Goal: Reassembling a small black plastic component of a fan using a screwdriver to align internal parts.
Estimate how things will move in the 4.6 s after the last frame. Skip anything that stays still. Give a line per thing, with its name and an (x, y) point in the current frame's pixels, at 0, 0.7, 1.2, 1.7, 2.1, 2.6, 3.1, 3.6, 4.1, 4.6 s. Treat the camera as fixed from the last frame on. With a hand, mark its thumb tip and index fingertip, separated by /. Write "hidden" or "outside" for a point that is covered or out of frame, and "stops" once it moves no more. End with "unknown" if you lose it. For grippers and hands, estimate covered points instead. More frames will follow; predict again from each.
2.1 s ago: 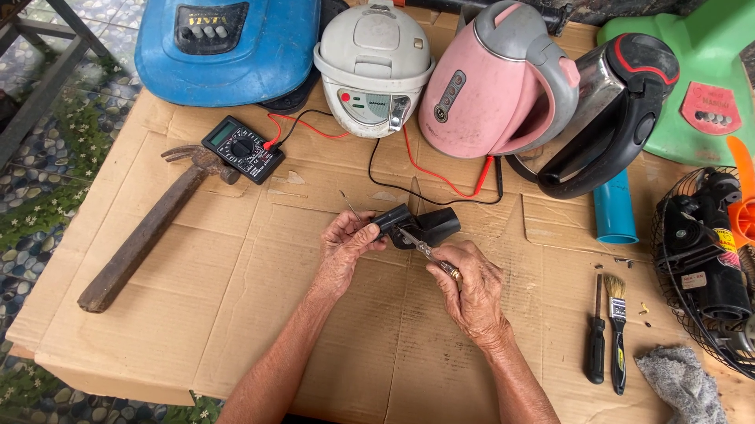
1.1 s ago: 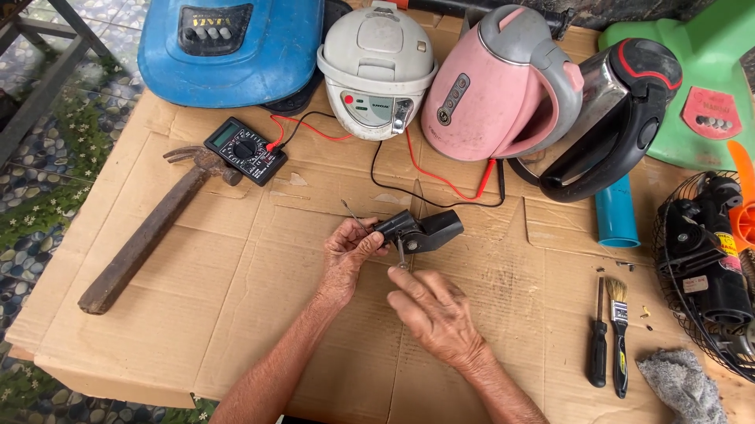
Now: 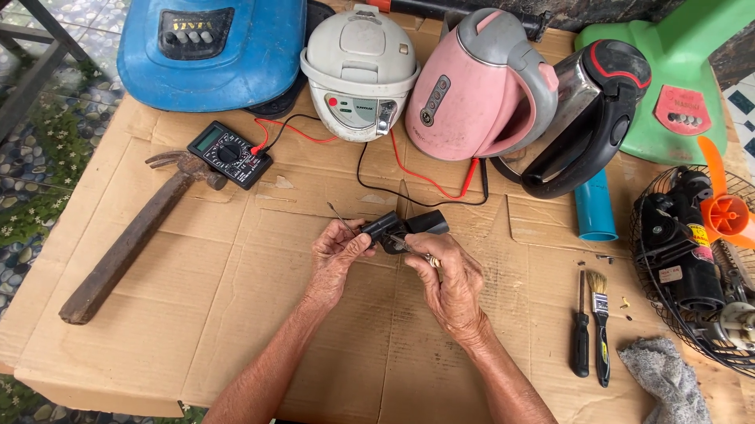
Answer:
right hand: (403, 253)/(409, 242) (450, 247)/(460, 242) (474, 304)/(484, 298) (429, 264)/(436, 260) (427, 262)/(433, 258) (432, 275)/(409, 268) (404, 236)/(417, 229) (447, 256)/(453, 250) (434, 261)/(437, 258) (428, 291)/(411, 293)

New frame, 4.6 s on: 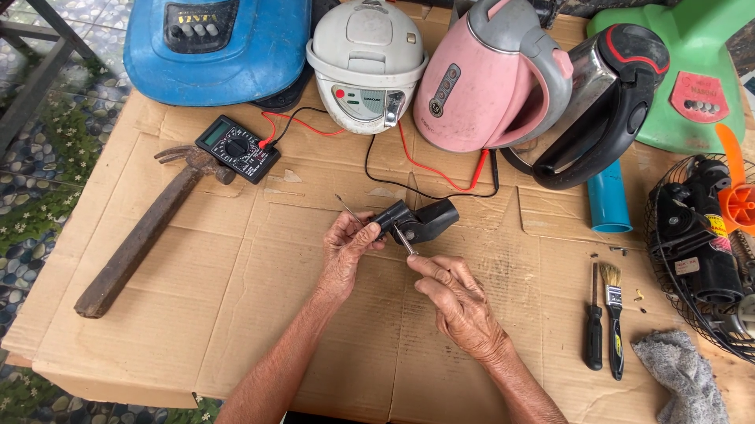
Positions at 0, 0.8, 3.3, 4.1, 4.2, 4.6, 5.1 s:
right hand: (440, 285)/(422, 286) (441, 280)/(439, 278) (531, 262)/(539, 254) (451, 246)/(458, 234) (449, 248)/(456, 236) (433, 259)/(443, 247) (423, 267)/(427, 256)

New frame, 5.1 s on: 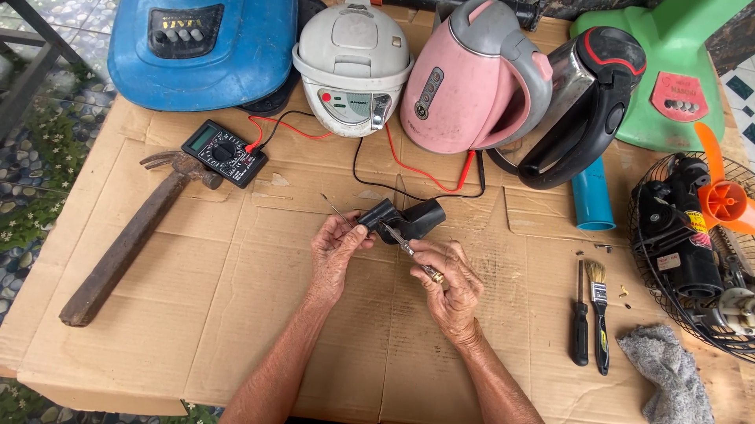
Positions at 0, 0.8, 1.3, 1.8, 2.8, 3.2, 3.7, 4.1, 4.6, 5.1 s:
right hand: (408, 267)/(412, 256) (407, 264)/(424, 259) (425, 266)/(425, 255) (420, 268)/(438, 266) (434, 257)/(443, 248) (420, 265)/(427, 254) (413, 272)/(411, 263) (408, 272)/(410, 260) (404, 258)/(420, 237) (424, 262)/(427, 250)

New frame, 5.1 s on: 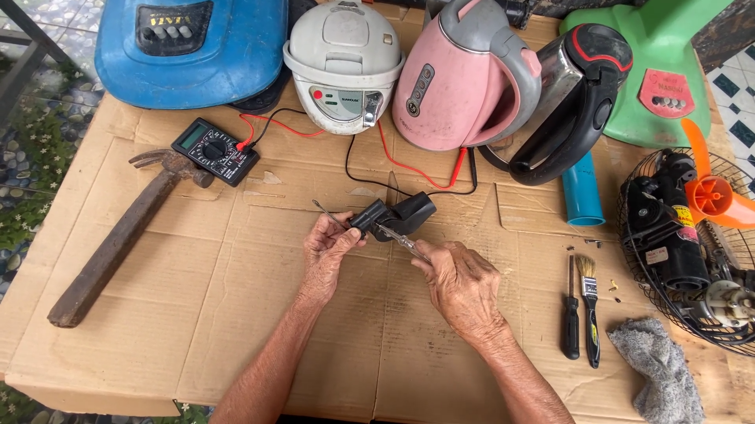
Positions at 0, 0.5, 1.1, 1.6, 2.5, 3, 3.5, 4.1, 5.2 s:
left hand: (358, 228)/(352, 212) (358, 229)/(352, 213) (357, 228)/(351, 214) (354, 225)/(350, 211) (331, 231)/(341, 210) (333, 240)/(344, 220) (326, 234)/(334, 223) (343, 237)/(334, 247) (351, 240)/(342, 246)
right hand: (417, 258)/(420, 246) (426, 234)/(439, 235) (405, 263)/(417, 255) (459, 246)/(461, 244) (466, 250)/(471, 239) (456, 255)/(465, 246) (455, 274)/(465, 264) (411, 285)/(421, 273) (427, 272)/(439, 263)

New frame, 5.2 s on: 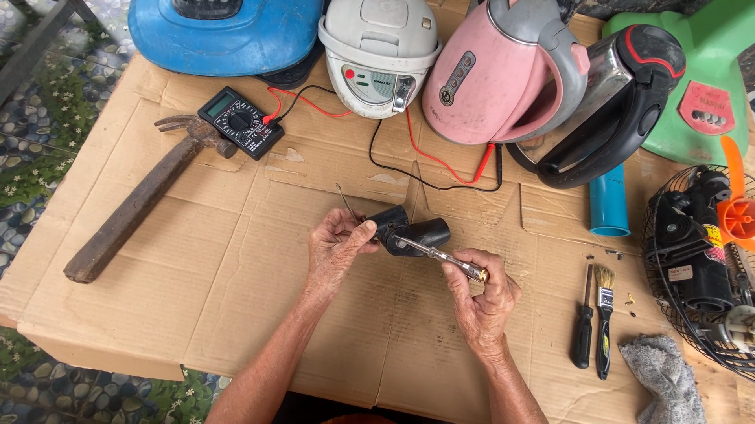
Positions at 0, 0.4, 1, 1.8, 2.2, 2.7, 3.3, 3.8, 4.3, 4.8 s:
left hand: (372, 224)/(361, 230) (376, 225)/(366, 226) (377, 229)/(368, 222) (375, 228)/(370, 216) (378, 227)/(372, 217) (379, 228)/(373, 218) (382, 217)/(375, 208) (388, 216)/(378, 207) (385, 218)/(378, 208) (394, 226)/(382, 213)
right hand: (447, 264)/(461, 256) (445, 266)/(464, 261) (449, 265)/(466, 256) (443, 287)/(459, 277) (426, 292)/(438, 280) (428, 276)/(452, 265) (444, 252)/(441, 251) (429, 275)/(434, 269) (455, 256)/(460, 246) (461, 262)/(463, 282)

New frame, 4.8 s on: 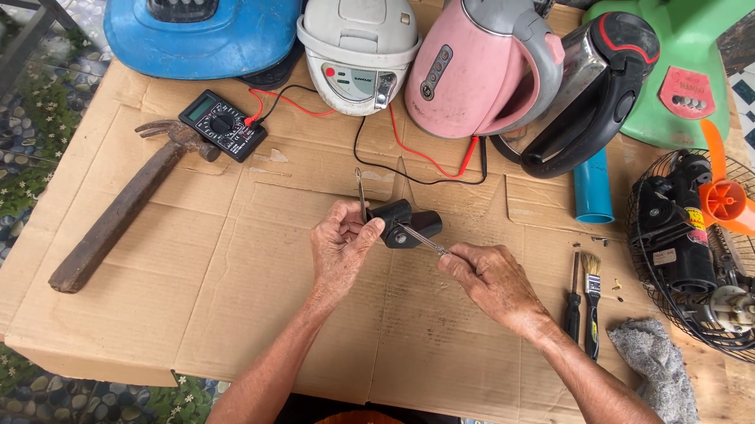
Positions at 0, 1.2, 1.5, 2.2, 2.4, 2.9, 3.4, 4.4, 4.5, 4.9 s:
left hand: (380, 221)/(368, 209) (380, 222)/(365, 209) (376, 225)/(361, 211) (369, 226)/(356, 212) (367, 225)/(354, 210) (362, 218)/(349, 207) stops
right hand: (448, 254)/(450, 274) (438, 257)/(435, 245) (432, 251)/(423, 245) (428, 257)/(423, 237) (426, 251)/(425, 245) (420, 250)/(423, 238) (415, 245)/(411, 231) (418, 244)/(419, 226) (417, 246)/(426, 224) (420, 246)/(421, 238)

